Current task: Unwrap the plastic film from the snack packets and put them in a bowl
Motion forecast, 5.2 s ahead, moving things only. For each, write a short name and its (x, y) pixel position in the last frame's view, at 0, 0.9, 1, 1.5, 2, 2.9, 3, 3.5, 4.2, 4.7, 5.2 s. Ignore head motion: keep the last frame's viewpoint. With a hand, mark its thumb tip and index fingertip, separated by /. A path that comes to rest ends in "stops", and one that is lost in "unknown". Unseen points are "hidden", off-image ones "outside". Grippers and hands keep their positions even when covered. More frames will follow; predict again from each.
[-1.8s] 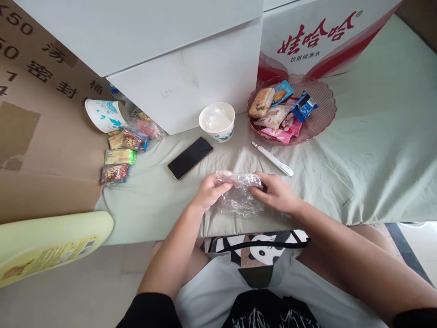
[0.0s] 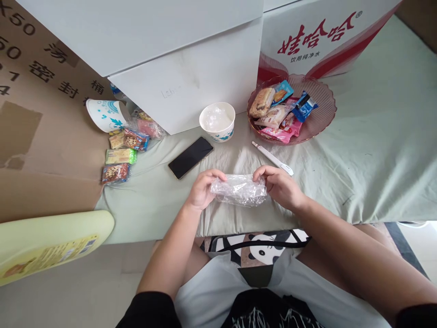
clear plastic film: (239, 190) (238, 184) (237, 182) (239, 192) (236, 190) (225, 146) (224, 141) (218, 119) stops
pink snack packets: (147, 127) (147, 127) (147, 127) (147, 127) (147, 127) (147, 127) (147, 127) (147, 127) (144, 131) (151, 131) (146, 136)
left hand: (219, 175)/(222, 183) (220, 173)/(217, 174) (215, 174)/(212, 177) (244, 192)/(246, 179) (234, 187)/(238, 181) unknown
right hand: (260, 177)/(256, 183) (250, 186)/(251, 186) (249, 184)/(252, 184) (242, 200)/(244, 196) (242, 201)/(236, 191) (243, 196)/(241, 199) (242, 197)/(241, 200) (236, 198)/(238, 202) (147, 140)/(141, 123) (158, 146)/(155, 127) (142, 143)/(148, 131)

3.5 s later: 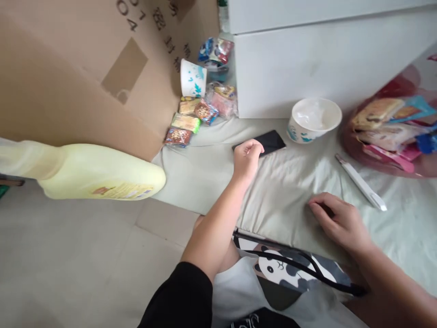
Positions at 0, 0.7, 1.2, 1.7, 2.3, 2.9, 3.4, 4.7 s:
clear plastic film: (223, 100) (218, 102) (226, 106) (225, 109) (255, 142) (305, 198) (304, 192) (305, 170)
pink snack packets: (221, 102) (217, 102) (223, 103) (219, 106) (251, 140) (305, 196) (301, 190) (309, 183)
yellow snack packet: (222, 89) hidden hidden hidden hidden (343, 159) stops
left hand: (258, 148)/(259, 154) (207, 140)/(205, 144) (207, 142)/(203, 145) (208, 141)/(204, 143) (213, 138)/(210, 142) (302, 179)/(289, 169) unknown
right hand: (310, 204)/(309, 208) (214, 111)/(214, 92) (221, 121)/(224, 101) (208, 113)/(219, 103) unknown

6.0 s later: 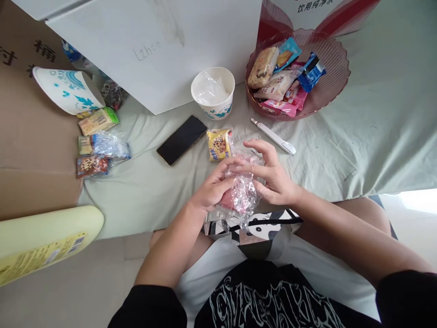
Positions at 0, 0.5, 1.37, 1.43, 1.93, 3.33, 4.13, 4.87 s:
clear plastic film: (240, 190) (230, 170) (224, 167) (224, 167) (226, 159) (239, 169) (218, 154) (229, 157)
pink snack packets: (236, 194) (228, 172) (225, 164) (225, 164) (224, 159) (235, 170) (221, 157) (230, 161)
white utility knife: (274, 137) (274, 137) (274, 137) (274, 137) (274, 137) (274, 137) (279, 141) (249, 157)
left hand: (240, 177)/(237, 155) (225, 159)/(222, 156) (223, 160)/(201, 135) (223, 160)/(201, 135) (230, 162)/(220, 145) (242, 185)/(237, 159) (225, 165)/(227, 164) (234, 170)/(219, 149)
right hand: (251, 182)/(233, 173) (238, 201)/(230, 190) (242, 183)/(239, 184) (244, 180)/(241, 183) (237, 185)/(234, 174) (246, 190)/(225, 173) (262, 162)/(266, 163) (242, 171)/(250, 170)

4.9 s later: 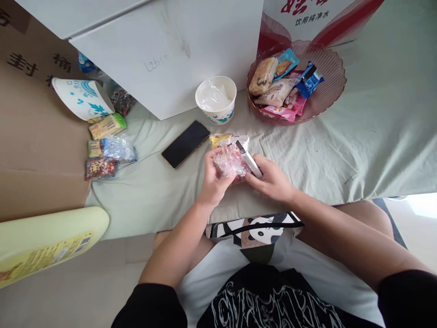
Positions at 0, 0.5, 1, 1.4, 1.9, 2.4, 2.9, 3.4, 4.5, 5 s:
clear plastic film: (231, 160) (212, 150) (243, 166) (244, 177) (235, 167) (239, 163) (241, 168) (236, 172) (232, 168) (230, 174)
pink snack packets: (231, 164) (210, 151) (241, 165) (242, 174) (227, 158) (243, 161) (246, 161) (243, 164) (250, 160) (257, 164)
white utility knife: (250, 160) (240, 171) (288, 147) (285, 142) stops
left hand: (236, 173)/(221, 152) (219, 162)/(198, 145) (248, 183)/(227, 163) (242, 181)/(239, 160) (227, 166)/(219, 159) (203, 165)/(199, 157) (223, 169)/(220, 160) (215, 168)/(215, 173) (228, 171)/(227, 162) (226, 156)/(223, 166)
right hand: (244, 173)/(251, 172) (238, 183)/(240, 184) (266, 155)/(263, 143) (248, 177)/(243, 163) (237, 192)/(234, 175) (284, 149)/(274, 143) (256, 170)/(253, 170) (254, 163)/(254, 158) (244, 174)/(243, 160) (249, 175)/(245, 152)

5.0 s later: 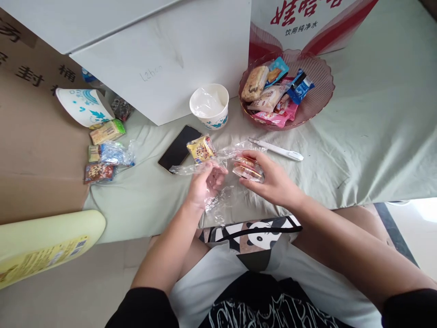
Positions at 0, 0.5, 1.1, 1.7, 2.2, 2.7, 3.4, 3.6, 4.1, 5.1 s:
clear plastic film: (222, 179) (226, 165) (224, 173) (227, 176) (233, 177) (217, 171) (225, 173) (220, 178) (215, 182) (230, 193)
pink snack packets: (248, 169) (306, 121) (299, 105) stops
left hand: (217, 162)/(216, 171) (207, 153)/(206, 165) (211, 174)/(206, 186) (188, 156)/(191, 163) (198, 170)/(197, 167) (163, 156)/(154, 163) (186, 161)/(187, 162) (178, 159)/(175, 167) (161, 160)/(159, 170) (162, 156)/(202, 151)
right hand: (240, 180)/(237, 158) (327, 117)/(294, 121) (248, 178)/(245, 146) (256, 147)/(255, 167) (276, 133)/(282, 127) (269, 158)/(263, 165) (265, 155)/(268, 161) (258, 167)/(270, 179) (260, 163)/(265, 176) (236, 180)/(244, 189)

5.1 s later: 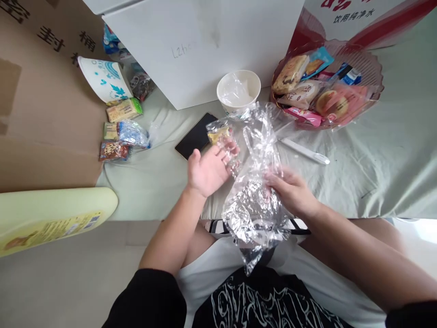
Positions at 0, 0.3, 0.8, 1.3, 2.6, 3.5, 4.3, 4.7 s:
clear plastic film: (254, 187) (257, 169) (253, 176) (254, 185) (253, 168) (256, 171) (249, 168) (249, 171)
left hand: (192, 139)/(227, 140) (246, 202)/(259, 160) (246, 177)/(252, 174) (230, 162)/(234, 177) (227, 147)/(235, 159) (223, 153)/(229, 166) (222, 159)/(224, 161) (223, 158)/(224, 161)
right hand: (263, 175)/(267, 185) (259, 173)/(263, 177) (260, 175)/(257, 175) (284, 158)/(277, 164) (259, 171)/(269, 177) (280, 160)/(272, 168) (265, 167)/(270, 168) (265, 168)/(269, 170)

